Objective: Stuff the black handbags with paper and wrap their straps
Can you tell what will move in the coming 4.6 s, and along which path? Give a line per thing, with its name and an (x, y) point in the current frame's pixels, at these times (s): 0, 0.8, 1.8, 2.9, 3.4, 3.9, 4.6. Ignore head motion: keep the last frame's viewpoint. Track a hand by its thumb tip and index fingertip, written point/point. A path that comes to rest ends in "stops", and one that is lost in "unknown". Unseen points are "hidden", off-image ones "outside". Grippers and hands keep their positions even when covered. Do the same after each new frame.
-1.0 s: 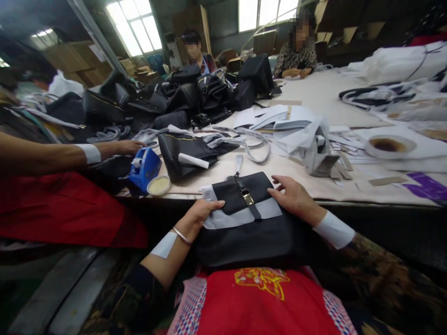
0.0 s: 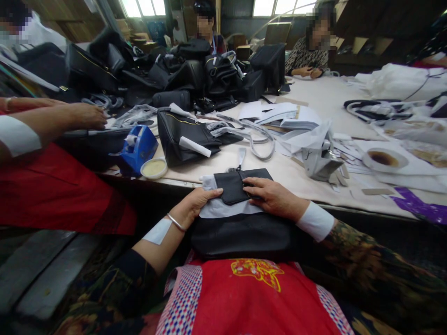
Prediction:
white tissue paper sheet: (227, 206) (221, 198) (238, 194) (237, 189) (237, 191) (221, 198) (230, 213)
left hand: (225, 191)/(225, 187) (246, 217)/(247, 215) (255, 217)/(261, 216) (261, 210)/(262, 212) (269, 212)/(268, 210) (272, 243)/(277, 227) (219, 190)/(223, 180)
right hand: (250, 200)/(241, 191) (251, 198)/(244, 193) (248, 170)/(248, 173) (246, 162)/(246, 165) (243, 169)/(244, 172) (244, 193)/(239, 192) (249, 203)/(237, 193)

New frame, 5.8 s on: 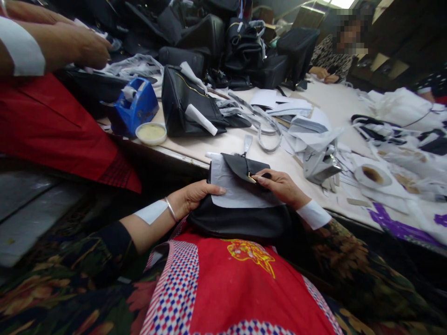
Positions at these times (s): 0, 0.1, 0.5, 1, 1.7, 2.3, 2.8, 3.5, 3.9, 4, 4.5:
left hand: (226, 195)/(233, 188) (226, 194)/(234, 188) (227, 193)/(235, 187) (228, 193)/(236, 188) (230, 196)/(236, 192) (228, 196)/(232, 190) (227, 196)/(231, 190) (227, 195)/(232, 189) (228, 195)/(233, 189) (227, 195)/(232, 189) (231, 171)/(229, 174)
right hand: (257, 179)/(254, 182) (260, 178)/(257, 180) (262, 180)/(259, 184) (253, 195)/(249, 189) (256, 204)/(249, 195) (268, 184)/(260, 186) (269, 190)/(260, 189) (258, 194)/(256, 188) (264, 198)/(259, 185) (275, 197)/(269, 182) (280, 176)/(270, 185)

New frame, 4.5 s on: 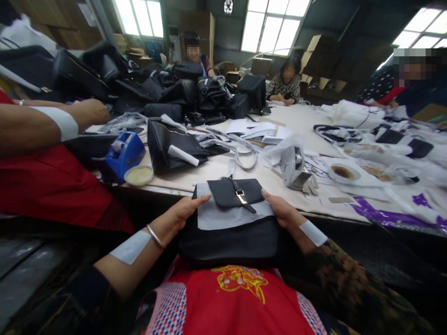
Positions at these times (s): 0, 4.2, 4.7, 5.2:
black handbag with flap and gold buckle: (230, 221) (288, 120) stops
white paper sheet: hidden hidden (254, 100) (252, 126)
left hand: (212, 196)/(213, 199) (266, 109)/(265, 112) (250, 94)/(247, 96) (244, 120)/(238, 121)

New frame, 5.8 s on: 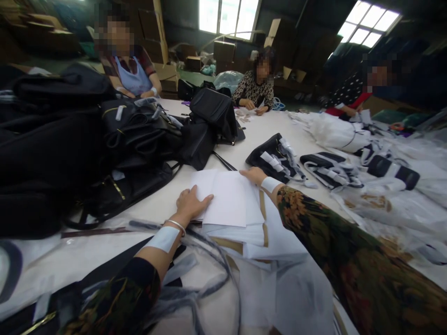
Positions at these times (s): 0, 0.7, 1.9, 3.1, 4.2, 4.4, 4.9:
black handbag with gold zipper: (91, 302) (91, 302) (91, 302) outside outside outside outside
white paper sheet: (225, 198) (246, 216) (247, 233) stops
stack of white paper: (236, 214) (249, 229) (262, 263) stops
left hand: (211, 196)/(196, 187) (243, 257)/(237, 219) outside unknown
right hand: (240, 172)/(245, 172) (277, 213)/(282, 200) outside unknown

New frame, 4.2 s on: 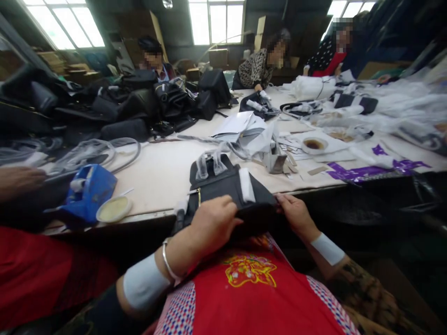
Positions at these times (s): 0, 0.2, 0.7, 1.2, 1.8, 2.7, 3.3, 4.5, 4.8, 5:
black handbag with gold zipper: (227, 194) (225, 207) (228, 210) (227, 216) (225, 211) (223, 198) (218, 213) stops
black strap in translucent wrap: (234, 149) (234, 149) (234, 149) (212, 157) (203, 147) (231, 48) (206, 170) (208, 177) (207, 182) (215, 169)
left hand: (238, 218)/(231, 219) (240, 238)/(236, 235) (190, 206)/(185, 199) (211, 164)/(206, 169) (211, 169)/(211, 169) (207, 164)/(201, 166) (208, 146)/(214, 153) (192, 131)/(198, 136) (160, 97)/(172, 100) (184, 131)/(208, 145)
right hand: (276, 193)/(271, 198) (270, 197)/(264, 201) (261, 206)/(261, 195) (233, 170)/(230, 169) unknown

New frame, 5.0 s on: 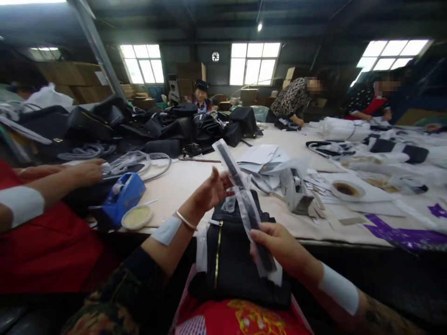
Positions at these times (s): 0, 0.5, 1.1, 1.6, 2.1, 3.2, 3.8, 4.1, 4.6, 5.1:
black strap in translucent wrap: (244, 205) (226, 191) (228, 192) (228, 195) (228, 194) (240, 199) (241, 205) (235, 206) (242, 210) (234, 213)
left hand: (221, 165)/(238, 178) (231, 200)/(232, 204) (228, 217)/(230, 226) (232, 221)/(228, 226) (229, 222)/(231, 230) (237, 236)/(238, 241) (238, 233)/(241, 236) (234, 232)/(236, 238) (239, 242)/(245, 241) (238, 228)/(235, 233)
right hand: (249, 232)/(254, 245) (241, 223)/(239, 224) (235, 223)/(235, 230) (240, 222)/(232, 222) (237, 218)/(235, 225) (238, 221)/(242, 232) (238, 228)/(237, 236) (233, 238)/(231, 242) (244, 228)/(245, 242) (237, 239)/(233, 243)

